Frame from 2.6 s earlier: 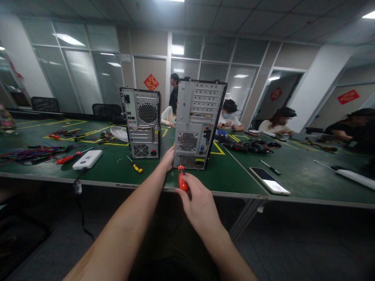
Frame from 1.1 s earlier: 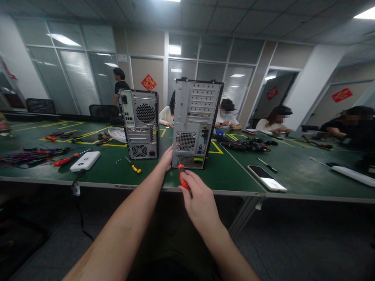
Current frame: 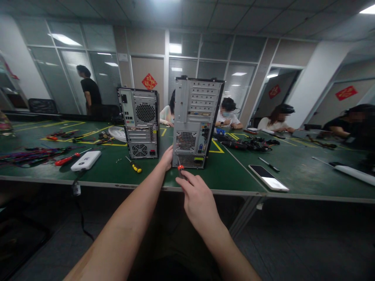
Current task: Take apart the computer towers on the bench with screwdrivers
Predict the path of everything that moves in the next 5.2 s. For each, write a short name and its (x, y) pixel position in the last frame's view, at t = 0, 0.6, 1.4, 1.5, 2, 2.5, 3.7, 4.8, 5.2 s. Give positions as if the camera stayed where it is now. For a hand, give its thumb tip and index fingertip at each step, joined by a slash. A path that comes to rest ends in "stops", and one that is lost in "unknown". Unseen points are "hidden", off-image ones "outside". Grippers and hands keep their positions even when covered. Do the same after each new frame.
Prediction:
right hand: (186, 186)/(175, 178) (182, 185)/(181, 177) (187, 186)/(177, 178) (185, 188)/(175, 178) (183, 189)/(176, 178) (186, 188)/(177, 178) (182, 182)/(181, 175) (182, 188)/(177, 178) (181, 185)/(179, 174)

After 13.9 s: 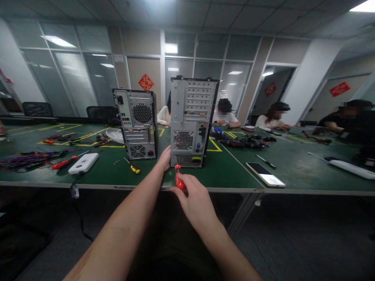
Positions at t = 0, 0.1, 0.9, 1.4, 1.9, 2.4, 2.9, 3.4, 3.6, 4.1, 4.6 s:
right hand: (174, 188)/(174, 178) (173, 186)/(176, 179) (174, 187)/(175, 176) (175, 185)/(174, 175) (180, 187)/(170, 181) (181, 186)/(172, 179) (180, 184)/(175, 176) (176, 185)/(178, 178) (183, 186)/(173, 179) (176, 185)/(175, 173) (177, 186)/(171, 177)

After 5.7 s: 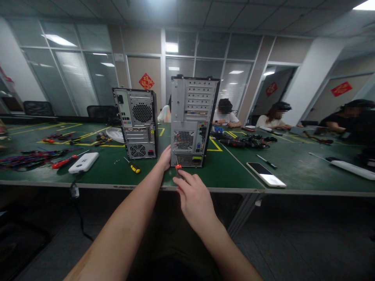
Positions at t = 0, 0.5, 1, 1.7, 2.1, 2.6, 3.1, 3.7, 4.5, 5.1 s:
right hand: (179, 187)/(172, 179) (179, 185)/(175, 177) (179, 185)/(174, 173) (179, 187)/(173, 176) (177, 185)/(176, 176) (177, 185)/(174, 178) (179, 181)/(179, 174) (181, 179)/(177, 173) (180, 174)/(182, 173) (178, 177)/(180, 174)

